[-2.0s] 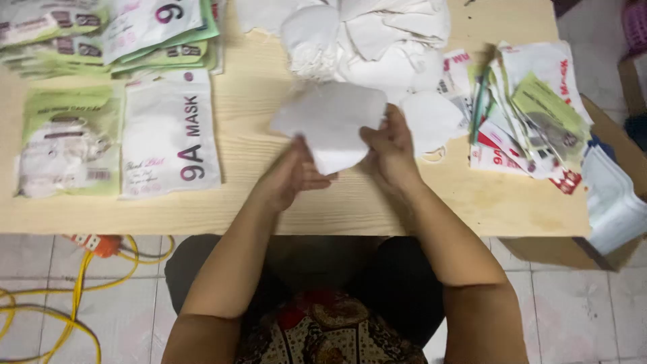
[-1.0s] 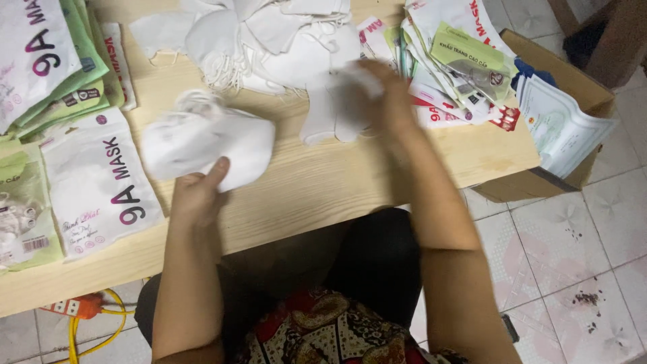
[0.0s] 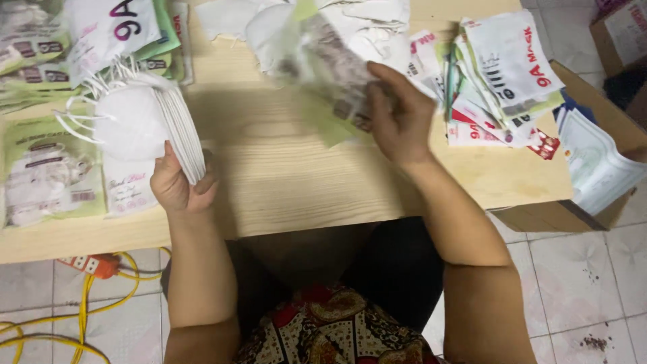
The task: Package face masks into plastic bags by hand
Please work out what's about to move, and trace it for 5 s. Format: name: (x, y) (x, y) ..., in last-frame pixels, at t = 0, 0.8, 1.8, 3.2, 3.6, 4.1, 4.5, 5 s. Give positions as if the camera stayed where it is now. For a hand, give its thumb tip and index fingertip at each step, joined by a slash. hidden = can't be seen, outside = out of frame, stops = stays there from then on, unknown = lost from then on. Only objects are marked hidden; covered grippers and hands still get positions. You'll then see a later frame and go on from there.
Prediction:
stack of white face masks: (144, 121) (304, 114) (335, 116) (331, 113) (323, 132) (323, 144) (318, 141) (306, 138)
green plastic mask bag: (329, 73) (308, 163) (296, 141) (253, 137) (242, 136) (258, 126) (256, 129) (268, 127)
left hand: (171, 147)/(178, 141) (298, 171)/(295, 150) (260, 139)/(260, 142) (288, 144)/(284, 138) (280, 137)/(276, 136) (283, 138)/(282, 136) (279, 137)/(280, 135) (305, 153)/(302, 143)
right hand: (375, 87)/(373, 67) (312, 121)/(328, 114) (340, 125)/(341, 100) (346, 122)/(344, 109) (341, 138)/(331, 119) (333, 148)/(329, 132) (323, 144)/(323, 133) (306, 147)/(308, 135)

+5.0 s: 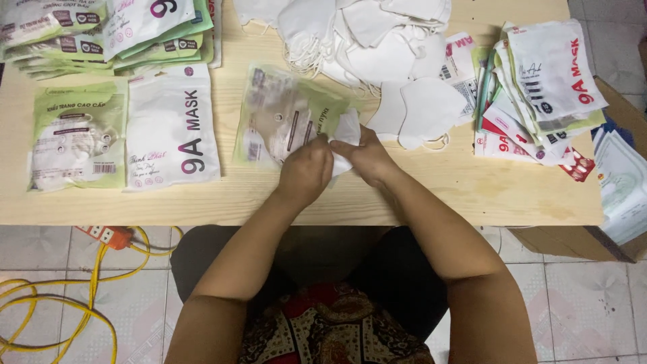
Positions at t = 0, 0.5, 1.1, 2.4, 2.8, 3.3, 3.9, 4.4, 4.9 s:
stack of white face masks: (329, 133) (295, 138) (315, 219) (354, 147) (332, 174) (311, 153) (302, 136) (301, 117) (297, 130)
green plastic mask bag: (293, 119) (301, 124) (321, 204) (368, 113) (334, 151) (300, 133) (288, 116) (284, 101) (281, 112)
left hand: (327, 149)/(325, 139) (333, 156)/(328, 150) (328, 164)/(328, 157) (310, 154)/(312, 152) (311, 148)/(303, 124) (266, 108)/(268, 107) (234, 101)/(239, 99) (224, 106)/(232, 103) (233, 110)/(236, 109)
right hand: (328, 143)/(332, 131) (325, 144)/(322, 137) (329, 192)/(321, 184) (406, 87)/(405, 79) (354, 117)/(358, 106) (333, 144)/(335, 134) (334, 149)/(334, 136) (306, 166)/(306, 146) (359, 124)/(349, 100)

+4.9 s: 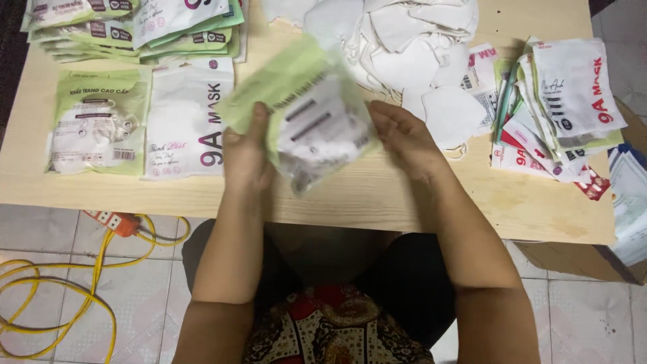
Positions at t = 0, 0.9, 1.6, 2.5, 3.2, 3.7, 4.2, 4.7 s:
stack of white face masks: (318, 129) (376, 120) hidden hidden hidden hidden hidden hidden
green plastic mask bag: (303, 111) (386, 97) (353, 171) (265, 127) (94, 123) (64, 123) (74, 115) (78, 111)
left hand: (258, 106)/(259, 105) (318, 150)/(317, 136) (329, 160)/(330, 127) (327, 163)/(320, 149) (174, 170)/(169, 164) (151, 157)/(136, 148) (151, 150)/(131, 141) (214, 137)/(186, 120)
right hand: (379, 128)/(369, 103) (404, 121)/(407, 113) (346, 155)/(327, 148) (302, 136)/(305, 136) (110, 122)/(125, 114) (96, 156)/(122, 100) (105, 166)/(118, 122) (238, 146)/(235, 133)

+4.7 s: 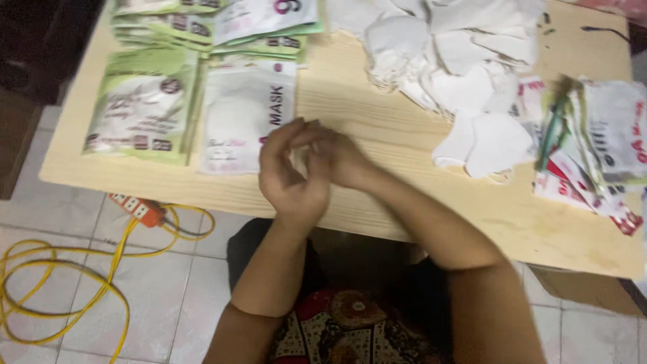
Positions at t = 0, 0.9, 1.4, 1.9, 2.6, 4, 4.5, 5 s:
small stack of white face masks: hidden (477, 81) (456, 74) (419, 132) (399, 168) (386, 149) (399, 158) (395, 139)
left hand: (314, 143)/(299, 125) (392, 135)/(389, 124) (385, 130)/(384, 123) (394, 122)/(382, 103) (393, 143)/(404, 143) (360, 104)/(366, 98) (394, 133)/(402, 131) (387, 119)/(392, 115)
right hand: (302, 150)/(298, 137) (450, 137)/(458, 124) (459, 75)/(455, 56) (440, 123)/(437, 113) (411, 141)/(403, 137) (400, 141)/(394, 139) (405, 146)/(406, 138) (426, 120)/(428, 109)

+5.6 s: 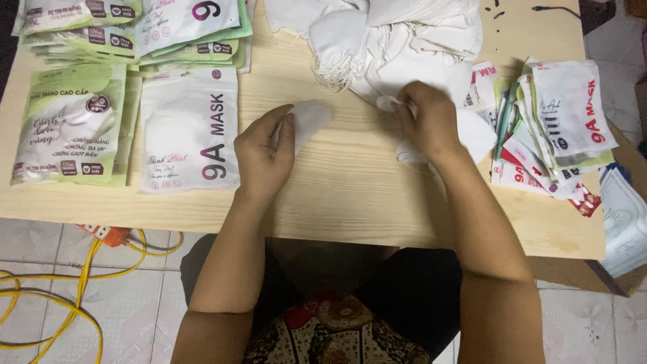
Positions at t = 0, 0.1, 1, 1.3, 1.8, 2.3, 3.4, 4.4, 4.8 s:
small stack of white face masks: (305, 123) (304, 118) (347, 144) (347, 145) (324, 129) (318, 126) (333, 143) (250, 96) (243, 93)
white face mask: (406, 83) (383, 135) (351, 144) (351, 146) hidden hidden hidden hidden hidden
white face mask: hidden hidden (411, 75) (411, 75) (411, 75) (415, 86) (339, 143) hidden hidden
bundle of white masks with ear loops: (337, 43) (337, 43) (337, 43) (337, 43) (337, 43) (337, 43) (337, 43) (330, 42) (332, 94)
left hand: (288, 115)/(292, 106) (282, 114)/(287, 104) (315, 125)/(321, 114) (322, 130)/(319, 113) (301, 122)/(305, 106) (294, 120)/(298, 104) (296, 121)/(307, 113) (216, 100)/(214, 83) (211, 100)/(206, 83)
right hand: (400, 104)/(398, 98) (395, 118)/(406, 99) (373, 142)/(380, 122) (369, 145)/(376, 126) (404, 70)/(411, 57) (425, 86)/(414, 78) (362, 138)/(369, 133) (350, 70)/(347, 50) (352, 112)/(351, 104)

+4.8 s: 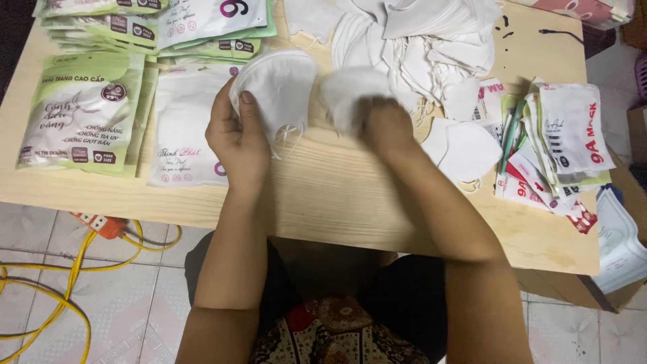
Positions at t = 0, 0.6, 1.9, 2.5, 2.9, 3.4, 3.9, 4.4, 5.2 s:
small stack of white face masks: (276, 91) (312, 119) (346, 149) (322, 142) (218, 80) (211, 70) (294, 117) (316, 134) (348, 178)
bundle of white masks with ear loops: (354, 98) (362, 142) hidden (347, 145) stops
white face mask: (310, 18) (310, 18) (310, 18) (310, 18) (302, 13) (296, 76) (355, 159) (360, 172) (364, 179)
left hand: (244, 95)/(241, 78) (285, 103)/(290, 88) (323, 120)/(332, 111) (308, 120)/(311, 106) (170, 87)/(171, 68) (159, 82)/(154, 60) (259, 104)/(268, 88) (298, 117)/(311, 106) (343, 154)/(350, 147)
right hand: (369, 118)/(368, 110) (360, 138)/(372, 106) (363, 138)/(367, 132) (348, 125)/(348, 124) (310, 49)/(306, 38) (319, 86)/(322, 84) (359, 171)/(364, 160) (365, 159)/(362, 154) (350, 152)/(352, 149)

